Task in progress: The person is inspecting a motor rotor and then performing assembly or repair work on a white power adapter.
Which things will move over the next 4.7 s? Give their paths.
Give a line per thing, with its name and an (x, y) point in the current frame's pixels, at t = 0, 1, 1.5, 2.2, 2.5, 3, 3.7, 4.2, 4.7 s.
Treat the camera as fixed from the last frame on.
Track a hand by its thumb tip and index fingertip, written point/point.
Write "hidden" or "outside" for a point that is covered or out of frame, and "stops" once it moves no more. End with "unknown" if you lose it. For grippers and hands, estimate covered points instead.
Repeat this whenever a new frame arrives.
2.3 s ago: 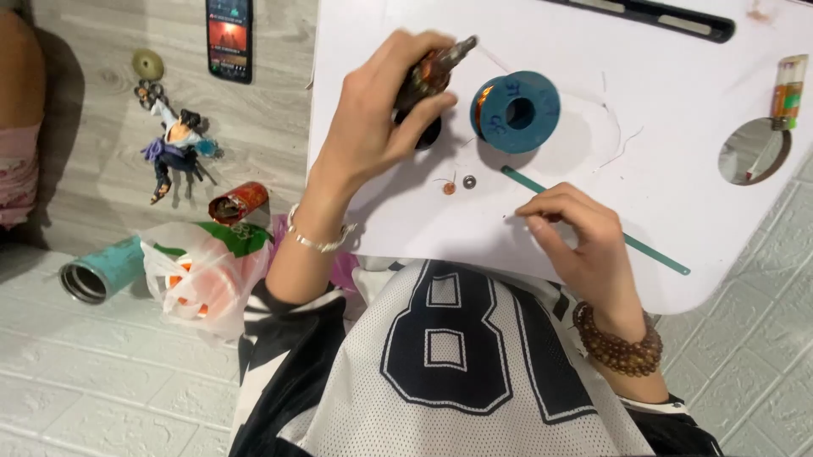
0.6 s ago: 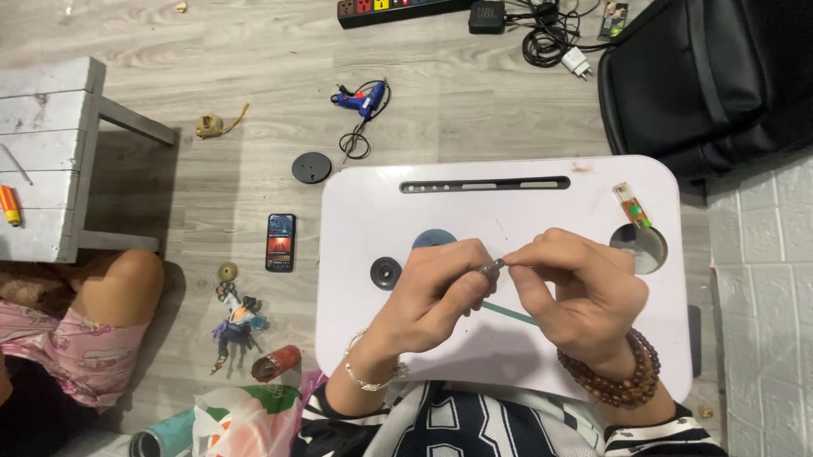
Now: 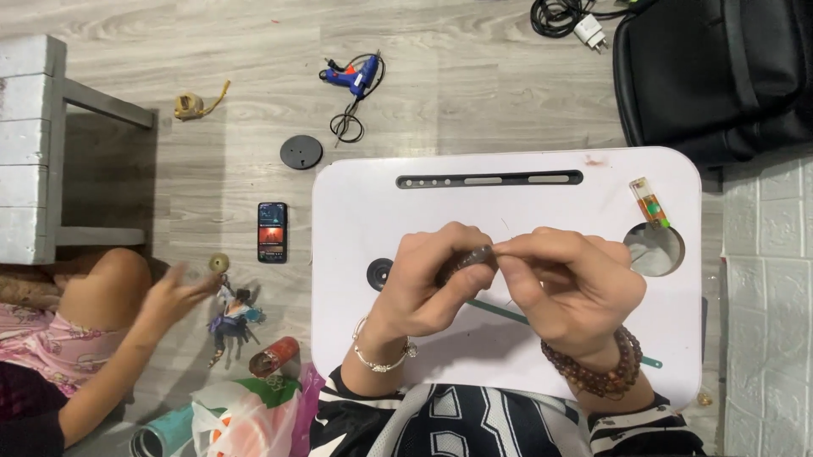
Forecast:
motor rotor with metal shaft: (467, 261) (452, 250) (464, 247) (466, 260) (467, 263) (442, 303) (431, 297) (428, 295) (421, 304)
thin copper wire: hidden hidden hidden (486, 287) (478, 297) (476, 312) (473, 335) (469, 326) hidden
left hand: (485, 268)/(484, 262) (464, 258)/(471, 234) (453, 250)/(454, 243) (455, 261)/(460, 254) (454, 264)/(461, 259) (452, 271)/(462, 273) (435, 288)/(434, 285) (423, 295)/(422, 293) (428, 267)/(430, 274)
right hand: (504, 253)/(505, 247) (504, 242)/(508, 232) (482, 242)/(486, 236) (477, 257)/(483, 251) (479, 260)/(484, 257) (465, 285)/(487, 276) (455, 283)/(447, 303) (443, 275)/(440, 285) (468, 250)/(462, 248)

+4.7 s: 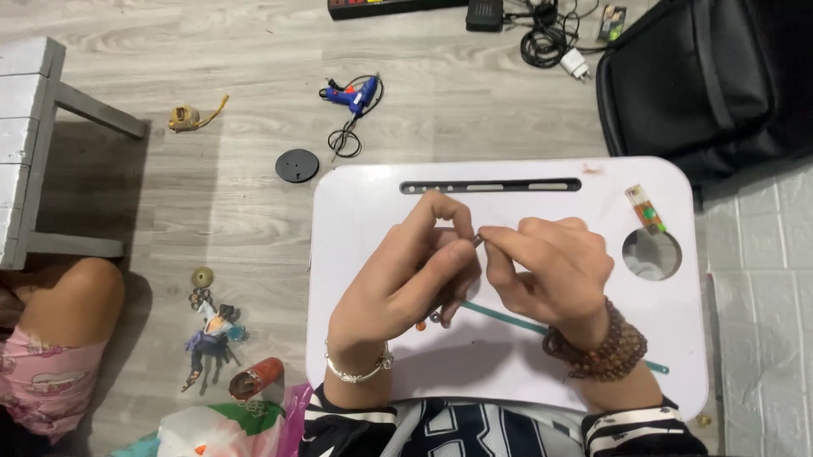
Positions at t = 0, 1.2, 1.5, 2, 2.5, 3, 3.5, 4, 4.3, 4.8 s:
motor rotor with metal shaft: (452, 279) (477, 306) (467, 322) (470, 338) (476, 343) (472, 356) (487, 306) (496, 309) (481, 337) (495, 343)
thin copper wire: hidden hidden hidden hidden hidden (737, 281) hidden hidden hidden (693, 241)
left hand: (461, 239)/(461, 249) (486, 295)/(492, 274) (489, 334)/(488, 305) (483, 350)/(479, 332) (498, 309)/(495, 306) (500, 311)/(499, 301) (479, 310)/(477, 278) (482, 309)/(484, 277) (495, 316)/(502, 293) (501, 326)/(510, 305)
right hand: (493, 233)/(488, 230) (518, 280)/(508, 317) (512, 319)/(513, 353) (504, 349)/(497, 359) (528, 314)/(538, 298) (588, 312)/(552, 282) (517, 303)/(495, 341) (507, 303)/(496, 319) (525, 325)/(514, 316) (537, 299)/(541, 304)

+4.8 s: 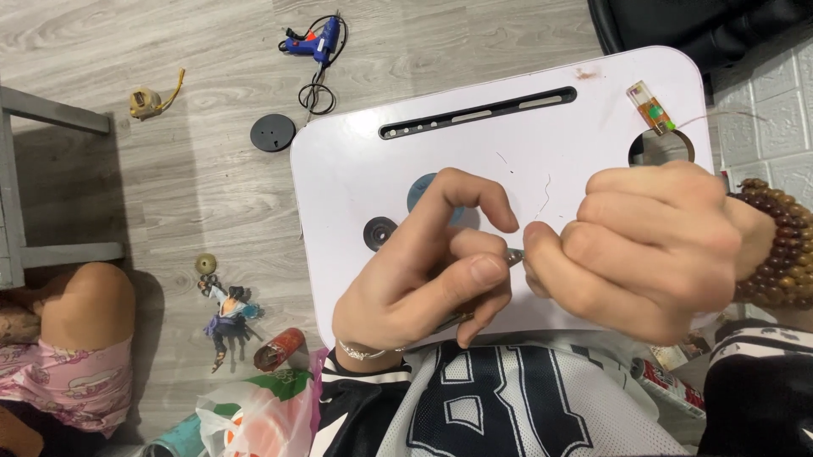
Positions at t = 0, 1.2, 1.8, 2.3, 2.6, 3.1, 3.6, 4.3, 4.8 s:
motor rotor with metal shaft: (489, 279) (482, 259) (496, 264) (482, 254) (483, 258) (480, 281) (491, 301) (433, 287) (430, 286)
thin copper wire: (711, 117) hidden (615, 191) hidden hidden hidden (630, 179) (547, 201) (544, 207)
left hand: (493, 260)/(502, 235) (475, 263)/(484, 217) (483, 266)/(494, 227) (475, 262)/(469, 241) (475, 264)/(471, 234) (475, 289)/(475, 257) (484, 310)/(490, 275) (467, 319)/(457, 289) (461, 322)/(447, 288)
right hand: (531, 224)/(537, 229) (501, 256)/(491, 265) (510, 272)/(514, 250) (514, 245)/(501, 245) (504, 256)/(495, 285) (501, 277)/(499, 284) (533, 273)/(518, 273) (499, 289)/(485, 288) (497, 294)/(485, 297)

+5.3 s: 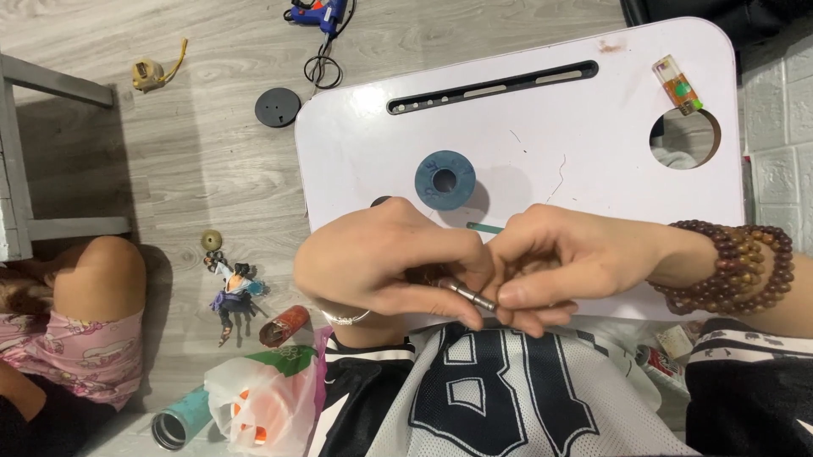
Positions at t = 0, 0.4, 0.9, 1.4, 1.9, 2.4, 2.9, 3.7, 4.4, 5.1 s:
motor rotor with metal shaft: (445, 282) (450, 276) (501, 255) (499, 247) (478, 249) (471, 253) (484, 261) (482, 245) (481, 254) (490, 253)
thin copper wire: (564, 194) (562, 198) hidden hidden hidden hidden hidden hidden hidden (703, 173)
left hand: (470, 329)/(467, 293) (481, 322)/(477, 285) (547, 270)/(528, 249) (543, 249)/(524, 236) (527, 260)/(511, 241) (521, 282)/(512, 257) (536, 277)/(514, 256) (528, 271)/(499, 242) (517, 290)/(501, 256) (533, 278)/(508, 250)
right hand: (502, 302)/(489, 324) (517, 297)/(512, 299) (605, 257)/(581, 225) (563, 237)/(572, 206) (563, 240)/(541, 276) (540, 261)/(529, 284) (547, 253)/(564, 225) (553, 242)/(547, 282) (546, 271)/(534, 300) (549, 256)/(565, 230)

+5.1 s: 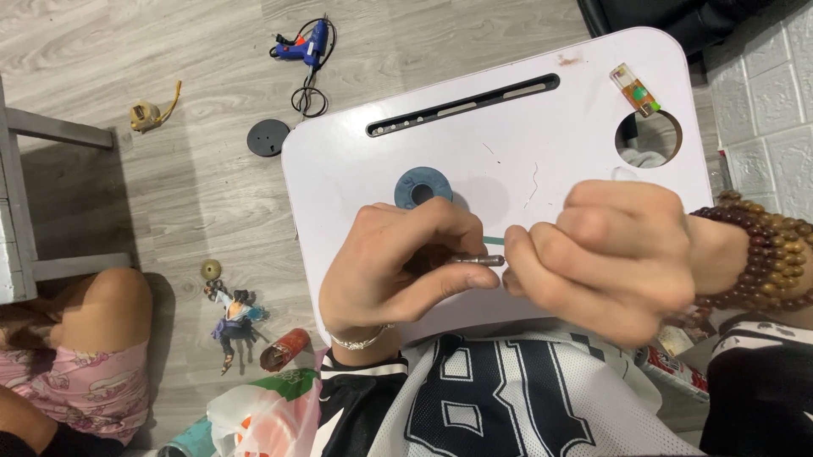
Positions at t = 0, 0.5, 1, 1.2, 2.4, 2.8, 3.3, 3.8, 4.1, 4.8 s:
motor rotor with metal shaft: (451, 259) (446, 271) (465, 280) (472, 281) (355, 250) (348, 253) (350, 259) (359, 255) (362, 252) (445, 212)
thin copper wire: (622, 171) (612, 171) (563, 247) (551, 252) (583, 267) (583, 269) (575, 269) (567, 269) (571, 276) hidden
left hand: (490, 279)/(469, 255) (484, 297)/(459, 270) (479, 299)/(457, 271) (487, 296)/(462, 274) (482, 283)/(494, 298) (488, 284)/(483, 292) (490, 275)/(477, 300) (489, 278)/(486, 299) (482, 276)/(492, 297) (475, 235)/(457, 202)
right hand: (498, 257)/(515, 232) (513, 262)/(500, 239) (505, 275)/(492, 280) (500, 279)/(497, 283) (516, 323)/(513, 315) (513, 300)/(514, 301) (522, 302)/(525, 306) (529, 310)/(525, 306) (561, 316)/(529, 307) (486, 182)/(483, 171)

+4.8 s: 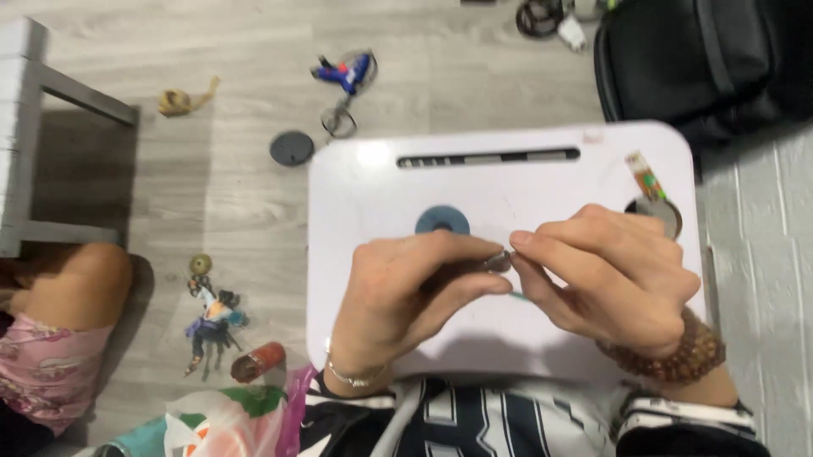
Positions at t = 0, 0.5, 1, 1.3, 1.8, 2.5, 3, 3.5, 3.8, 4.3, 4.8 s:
motor rotor with metal shaft: (480, 264) (487, 237) (494, 232) (491, 227) (483, 225) (506, 241) (497, 241) (496, 251) (497, 225) (502, 222) (501, 218)
thin copper wire: hidden hidden hidden hidden hidden hidden hidden (550, 282) (538, 254) (520, 207) hidden
left hand: (505, 290)/(493, 257) (508, 249)/(494, 211) (511, 244)/(507, 216) (506, 241)/(507, 212) (498, 240)/(495, 211) (507, 247)/(505, 228) (496, 239)/(495, 230) (489, 246)/(496, 235) (496, 229)/(495, 220) (502, 227)/(500, 218) (512, 228)/(503, 210)
right hand: (519, 244)/(520, 234) (515, 228)/(519, 213) (517, 228)/(522, 210) (510, 234)/(516, 209) (512, 215)/(508, 206) (523, 236)/(515, 261) (511, 239)/(503, 261) (501, 242)/(501, 259) (517, 221)/(510, 227) (527, 223)/(532, 210) (530, 208)/(532, 208)

